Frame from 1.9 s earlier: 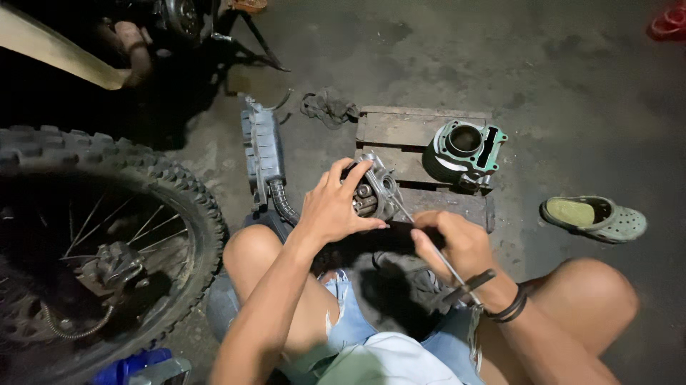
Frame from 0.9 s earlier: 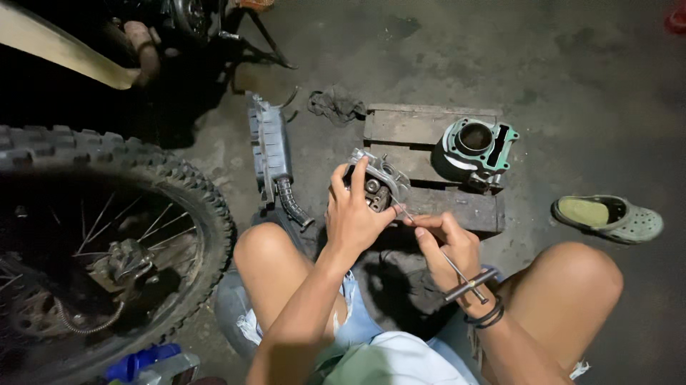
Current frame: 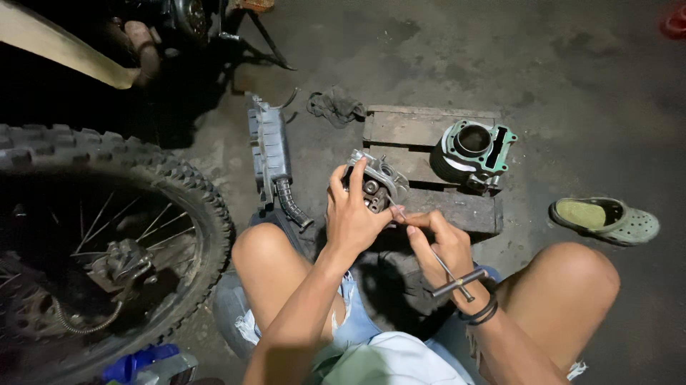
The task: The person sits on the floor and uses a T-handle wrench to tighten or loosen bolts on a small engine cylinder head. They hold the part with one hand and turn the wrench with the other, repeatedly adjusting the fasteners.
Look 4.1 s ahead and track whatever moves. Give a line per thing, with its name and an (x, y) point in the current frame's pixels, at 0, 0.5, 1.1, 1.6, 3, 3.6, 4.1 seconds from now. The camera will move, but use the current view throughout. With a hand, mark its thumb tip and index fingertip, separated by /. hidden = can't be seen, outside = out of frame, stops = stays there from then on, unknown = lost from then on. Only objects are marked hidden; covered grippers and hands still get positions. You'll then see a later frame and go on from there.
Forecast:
metal T-handle wrench: (438, 258) (433, 259) (421, 257) (416, 260) (420, 259) (418, 257) (425, 259)
right hand: (411, 225)/(407, 220) (406, 226)/(404, 224) (403, 232)/(399, 227) (399, 243)/(402, 238) (401, 244)/(408, 245) (403, 238)/(407, 240) (406, 237)/(405, 238)

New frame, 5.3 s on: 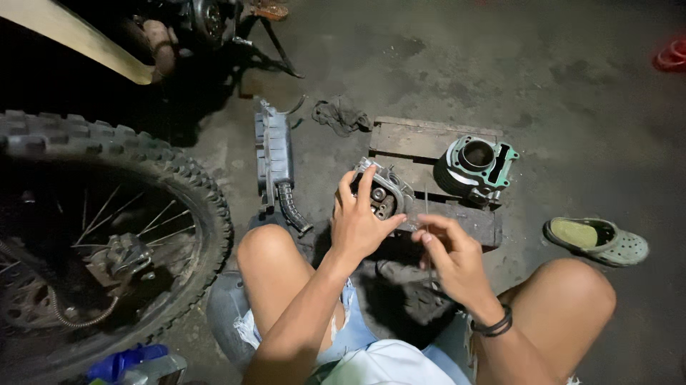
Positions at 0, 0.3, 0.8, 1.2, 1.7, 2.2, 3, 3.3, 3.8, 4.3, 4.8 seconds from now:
right hand: (427, 236)/(418, 217) (419, 238)/(409, 217) (408, 232)/(401, 216) (412, 226)/(403, 215) (413, 225)/(404, 214) (413, 227)/(404, 215) (413, 227)/(402, 214) (415, 226)/(405, 213) (415, 224)/(405, 210) (410, 229)/(401, 213) (407, 232)/(396, 220)

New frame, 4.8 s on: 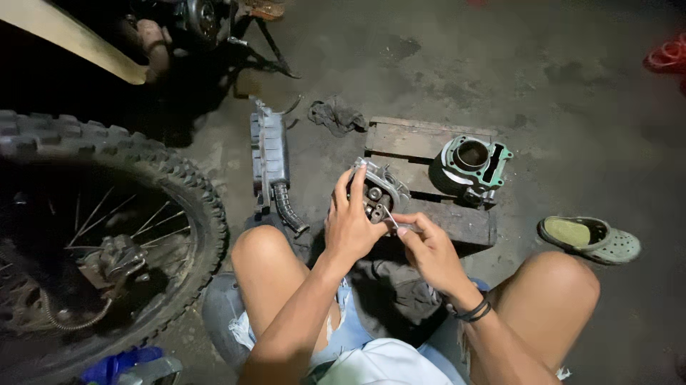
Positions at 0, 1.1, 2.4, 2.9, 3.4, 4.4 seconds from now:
metal T-handle wrench: (421, 257) (429, 258) (442, 238) (426, 248) (426, 248) (432, 248)
right hand: (403, 231)/(391, 220) (408, 226)/(395, 218) (416, 224)/(405, 205) (402, 229)/(391, 212) (405, 225)/(396, 210) (409, 227)/(397, 214)

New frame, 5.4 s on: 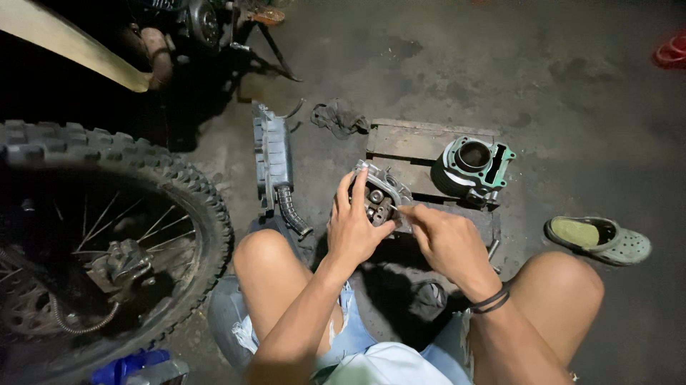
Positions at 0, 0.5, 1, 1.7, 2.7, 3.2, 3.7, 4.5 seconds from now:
metal T-handle wrench: (445, 237) (446, 237) (446, 236) (461, 232) (439, 245) (439, 252) (440, 252) (449, 253)
left hand: (391, 226)/(364, 171) (395, 224)/(364, 170) (395, 224)/(363, 170) (395, 226)/(364, 169) (382, 229)/(388, 174) (384, 235)/(377, 177) (382, 232)/(373, 176) (377, 234)/(378, 177)
right hand: (415, 225)/(405, 217) (414, 224)/(405, 218) (412, 224)/(405, 222) (438, 212)/(428, 201) (416, 230)/(406, 221) (413, 235)/(405, 233) (413, 237)/(410, 240) (418, 241)/(422, 244)

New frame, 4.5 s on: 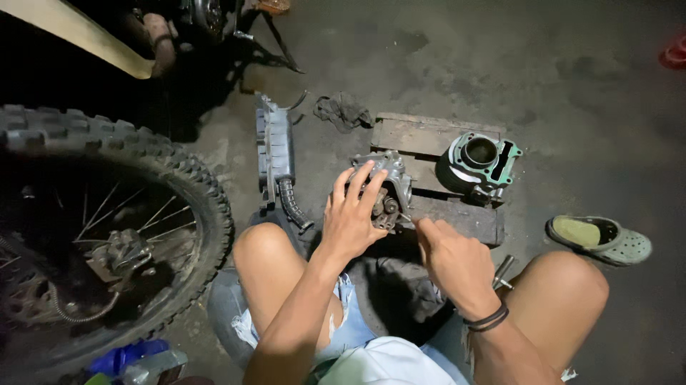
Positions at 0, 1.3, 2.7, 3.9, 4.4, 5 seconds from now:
metal T-handle wrench: (453, 249) (447, 248) (436, 250) (441, 247) stops
left hand: (381, 229)/(384, 171) (386, 224)/(376, 166) (386, 223)/(371, 164) stops
right hand: (423, 236)/(426, 240) (416, 230)/(414, 233) (405, 235)/(398, 234) (413, 230)/(406, 230) stops

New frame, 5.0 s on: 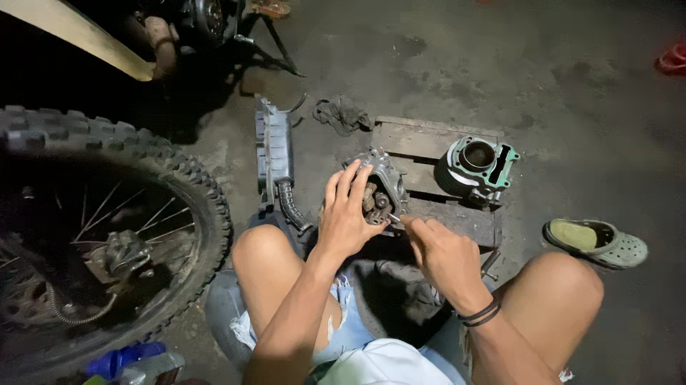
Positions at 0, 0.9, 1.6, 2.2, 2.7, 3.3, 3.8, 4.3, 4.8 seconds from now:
metal T-handle wrench: (443, 247) (443, 245) (440, 247) (439, 244) (428, 255) (426, 245) stops
left hand: (385, 222)/(369, 166) (384, 221)/(368, 165) (385, 220)/(366, 164) (384, 222)/(365, 164) (386, 222)/(358, 161) stops
right hand: (411, 236)/(407, 232) (411, 235)/(405, 230) (408, 235)/(407, 234) (408, 234)/(402, 229) (408, 226)/(402, 218) (401, 221)/(386, 207) stops

